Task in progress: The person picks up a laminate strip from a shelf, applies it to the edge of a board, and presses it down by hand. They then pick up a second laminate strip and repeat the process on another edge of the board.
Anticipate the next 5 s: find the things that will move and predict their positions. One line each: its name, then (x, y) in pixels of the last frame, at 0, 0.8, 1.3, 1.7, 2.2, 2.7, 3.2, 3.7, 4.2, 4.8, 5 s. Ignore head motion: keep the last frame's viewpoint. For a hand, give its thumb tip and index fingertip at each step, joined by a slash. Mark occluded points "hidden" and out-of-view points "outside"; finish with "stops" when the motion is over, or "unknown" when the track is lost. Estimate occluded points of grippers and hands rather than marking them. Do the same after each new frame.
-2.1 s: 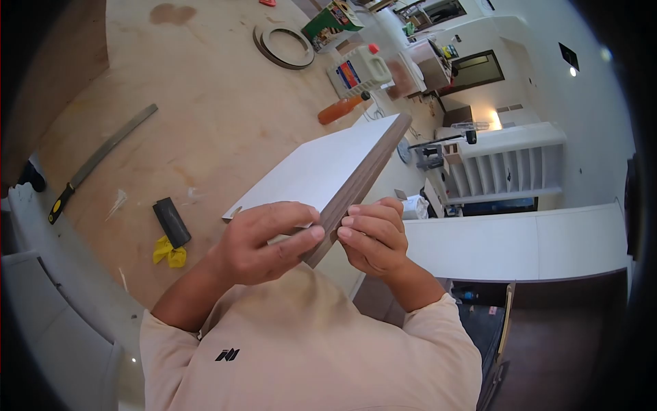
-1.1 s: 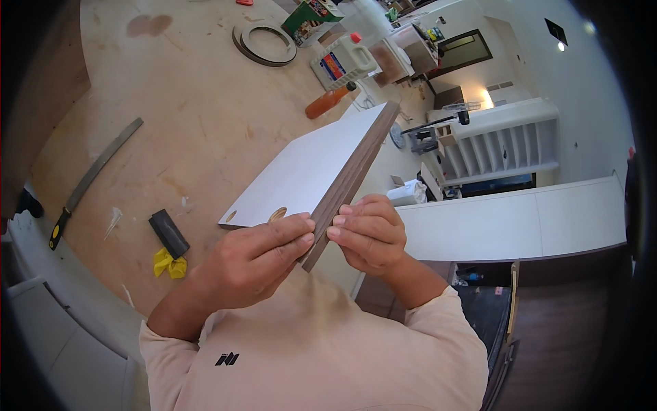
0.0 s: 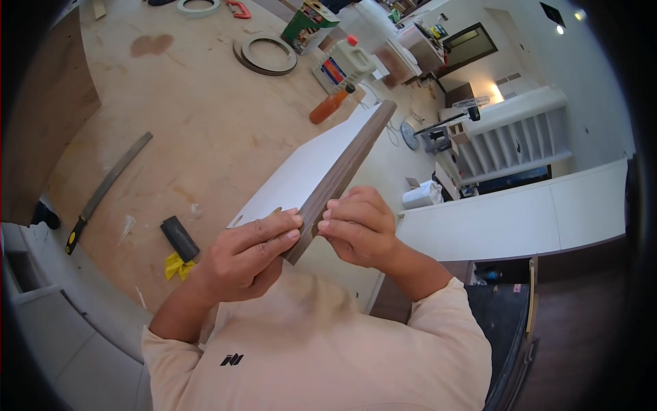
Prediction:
white laminated board: (308, 177) (320, 166) (342, 170) (337, 161) (329, 157) (330, 174) (330, 172) (326, 161) (331, 160) (325, 146) (324, 145)
brown wood-grain laminate strip: (342, 177) (342, 173) (363, 190) (356, 182) (349, 177) (370, 197) (370, 197) (356, 180) (355, 180) (343, 165) (342, 164)
left hand: (279, 246)/(295, 232) (301, 215)/(299, 198) (339, 214)/(326, 217) (338, 211)/(316, 208) (326, 208)/(313, 206) (349, 224)/(337, 228) (351, 222)/(337, 228) (341, 207)/(321, 214) (338, 211)/(318, 209) (330, 200)/(305, 194) (329, 201)/(306, 195)
right hand: (319, 226)/(321, 223) (327, 208)/(347, 184) (352, 215)/(350, 221) (354, 210)/(346, 213) (347, 201)/(337, 204) (366, 226)/(362, 228) (372, 226)/(365, 226) (355, 206)/(347, 206) (350, 197)/(340, 202) (336, 174)/(325, 189) (334, 174)/(323, 188)

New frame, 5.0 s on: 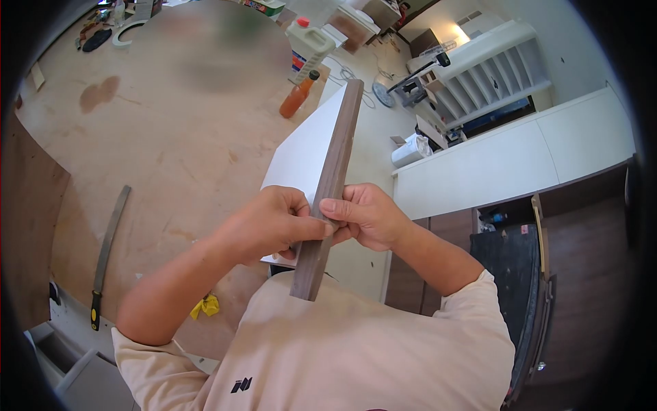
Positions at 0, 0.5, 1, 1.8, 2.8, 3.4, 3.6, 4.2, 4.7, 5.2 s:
white laminated board: (306, 170) (308, 171) (320, 186) (373, 216) (379, 204) (353, 189) (343, 180) (347, 191) (344, 192) (342, 194)
brown wood-grain laminate strip: (331, 185) (332, 188) (345, 196) (403, 226) (405, 210) (369, 197) (350, 187) (372, 197) (379, 200) (380, 201)
left hand: (327, 230)/(302, 229) (327, 228)/(300, 233) (306, 259)/(303, 221) (354, 263)/(378, 237) (358, 259)/(374, 229) (334, 258)/(333, 226) (322, 254)/(327, 223) (343, 260)/(339, 228) (339, 264)/(344, 229) (341, 264)/(345, 229)
right hand: (325, 200)/(316, 211) (328, 200)/(314, 211) (352, 208)/(333, 213) (408, 243)/(394, 232) (412, 235)/(396, 221) (385, 226)/(369, 209) (387, 178)/(394, 156) (392, 163)/(378, 138) (394, 162)/(383, 154) (395, 163)/(382, 154)

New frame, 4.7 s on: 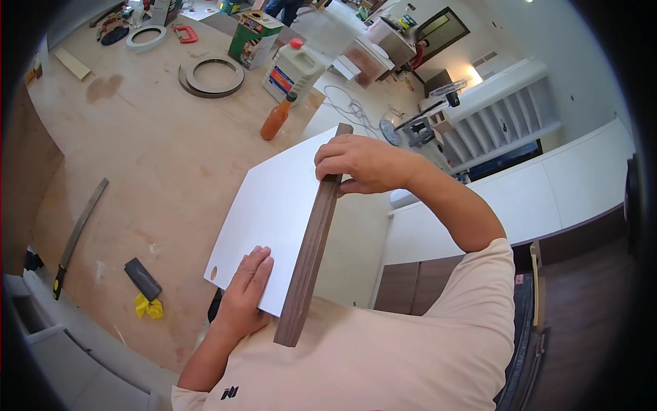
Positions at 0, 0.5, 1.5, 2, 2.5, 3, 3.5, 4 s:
white laminated board: (275, 218) (274, 219) (282, 217) (270, 204) (254, 196) (250, 193) (243, 192) (229, 197)
brown wood-grain laminate strip: (317, 232) (319, 233) (314, 234) (304, 226) (290, 220) (288, 216) (282, 213) (282, 214)
left hand: (268, 297)/(271, 259) (270, 297)/(272, 259) (282, 262)/(278, 255) (281, 250)/(271, 241) (278, 241)/(263, 229) (273, 240)/(259, 229) (266, 240)/(252, 227) (263, 245)/(253, 230)
right hand: (342, 190)/(326, 179) (344, 191)/(326, 179) (322, 243)/(313, 247) (306, 245)/(299, 251) (294, 237)/(290, 247) (290, 235)/(288, 239) (285, 229)/(281, 235) (278, 227)/(273, 227)

